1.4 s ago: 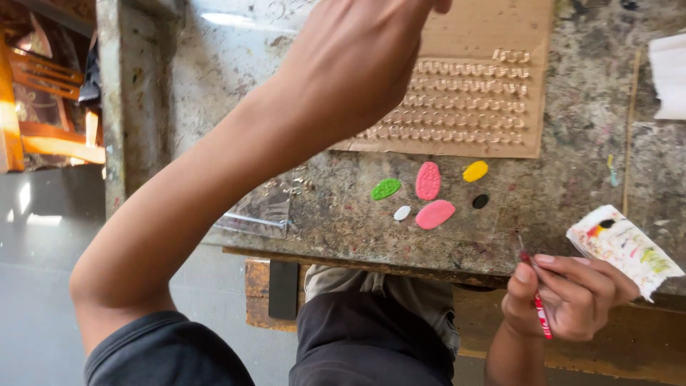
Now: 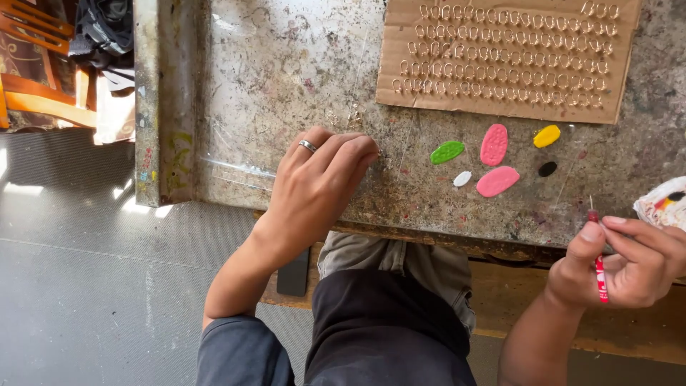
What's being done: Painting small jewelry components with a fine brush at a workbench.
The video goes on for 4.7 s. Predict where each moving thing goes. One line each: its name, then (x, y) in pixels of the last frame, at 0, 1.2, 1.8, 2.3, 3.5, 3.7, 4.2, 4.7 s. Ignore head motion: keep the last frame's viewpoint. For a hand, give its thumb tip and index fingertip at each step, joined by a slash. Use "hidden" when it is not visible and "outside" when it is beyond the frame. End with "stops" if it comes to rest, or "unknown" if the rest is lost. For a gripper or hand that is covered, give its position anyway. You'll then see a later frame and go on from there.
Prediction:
left hand: (371, 151)/(369, 152) (344, 138)/(374, 134) (363, 139)/(371, 141) (373, 141)/(372, 141) (374, 136)/(374, 136) (379, 138)/(376, 138) (368, 133)/(375, 135) (348, 137)/(378, 125)

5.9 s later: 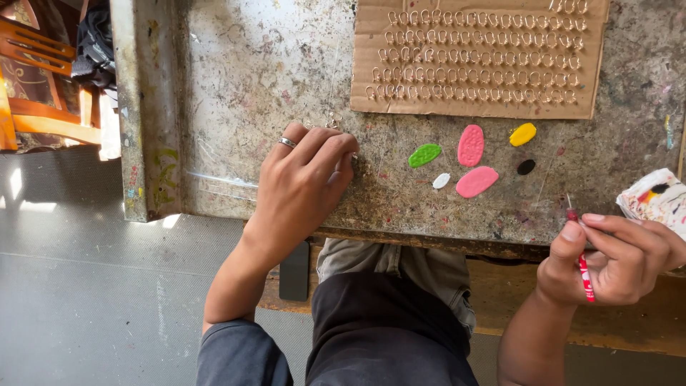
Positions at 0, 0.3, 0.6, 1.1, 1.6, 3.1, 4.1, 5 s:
red and white fine paintbrush: (581, 255) (582, 255) (582, 255) (583, 256) (582, 256) (583, 257) (583, 257) (608, 262)
small gold jewelry clip: hidden hidden hidden hidden (354, 142) hidden (352, 129) (385, 199)
left hand: (345, 146)/(353, 151) (341, 149)/(360, 134) (337, 151)/(353, 145) (350, 146)/(348, 141) (351, 146)/(350, 140) (350, 146)/(349, 144) (342, 141)/(347, 136) (375, 212)/(387, 207)
right hand: (581, 226)/(588, 232) (581, 225)/(588, 231) (581, 226)/(590, 233) (581, 227)/(590, 232) (582, 226)/(591, 234) (582, 228)/(588, 233) (582, 227)/(588, 234) (610, 233)/(623, 239)

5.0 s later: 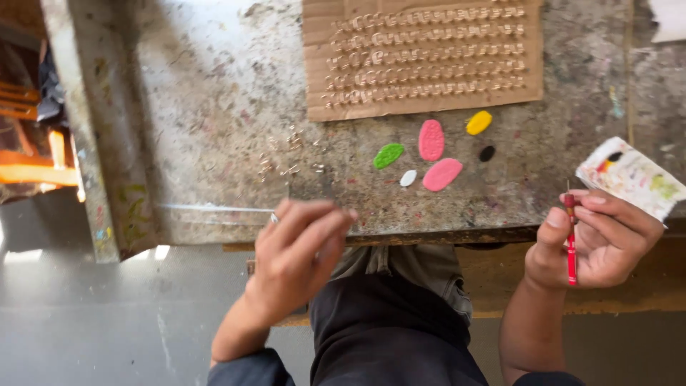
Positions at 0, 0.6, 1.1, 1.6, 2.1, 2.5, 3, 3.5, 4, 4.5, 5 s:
red and white fine paintbrush: (571, 238) (603, 232) (599, 248) (513, 194) (479, 185) (473, 183) (470, 186) (479, 187) (470, 185) (446, 247) (424, 243)
small gold jewelry clip: (352, 206) (379, 244) (374, 248) (362, 239) (368, 239) (368, 239) (367, 236) (369, 230) stops
left hand: (341, 222)/(351, 215) (372, 247)/(372, 250) (364, 245)/(368, 249) (357, 237)/(352, 244) (363, 240)/(360, 240) (362, 238)/(360, 242) (361, 233)/(362, 233) (364, 231)/(361, 231) stops
right hand: (568, 210)/(582, 214) (606, 202)/(604, 226) (580, 213)/(602, 219) (483, 172)/(494, 179) (451, 164)/(463, 168) (446, 164)/(456, 167) (447, 165)/(459, 170) (452, 167)/(465, 172) (444, 165)/(456, 169) (403, 234)/(416, 236) (385, 229)/(393, 231)

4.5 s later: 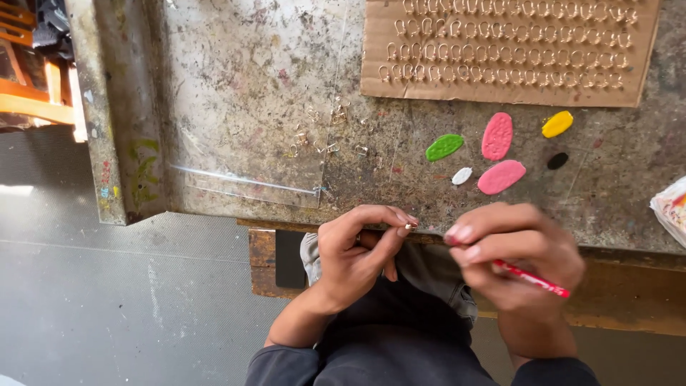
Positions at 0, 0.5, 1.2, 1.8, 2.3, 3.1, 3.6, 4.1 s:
red and white fine paintbrush: (506, 267) (479, 257) (478, 255) (478, 255) (477, 255) (477, 256) (478, 253) (467, 256)
right hand: (453, 242)/(471, 248) (432, 233)/(442, 238) (429, 232)/(442, 237) (430, 231)/(441, 235) (431, 233)/(441, 237) (430, 234)/(442, 238) (432, 234)/(440, 236) (431, 234)/(426, 228)

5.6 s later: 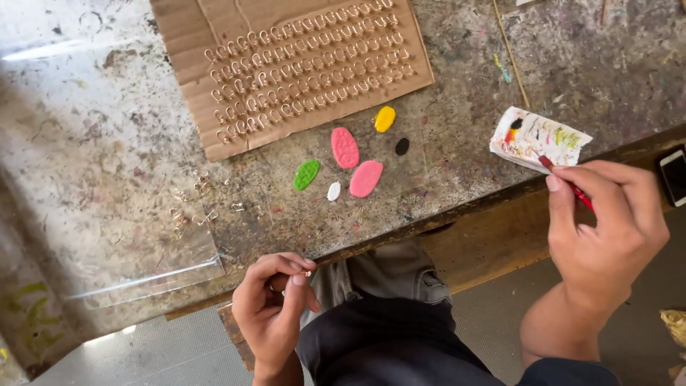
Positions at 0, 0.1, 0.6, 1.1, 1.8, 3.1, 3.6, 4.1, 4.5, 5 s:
red and white fine paintbrush: (568, 184) (564, 181) (555, 183) (461, 197) (464, 148) (365, 271) (360, 269) stops
left hand: (298, 272)/(297, 275) (299, 271)/(296, 272) (298, 269)/(296, 270) (296, 269)/(298, 274) (302, 267)/(299, 273) (289, 265)/(295, 265) stops
right hand: (556, 169)/(562, 170) (557, 168)/(556, 170) (578, 179)/(570, 167) (422, 179)/(426, 168) (425, 143)/(437, 144) (320, 268)/(332, 269) stops

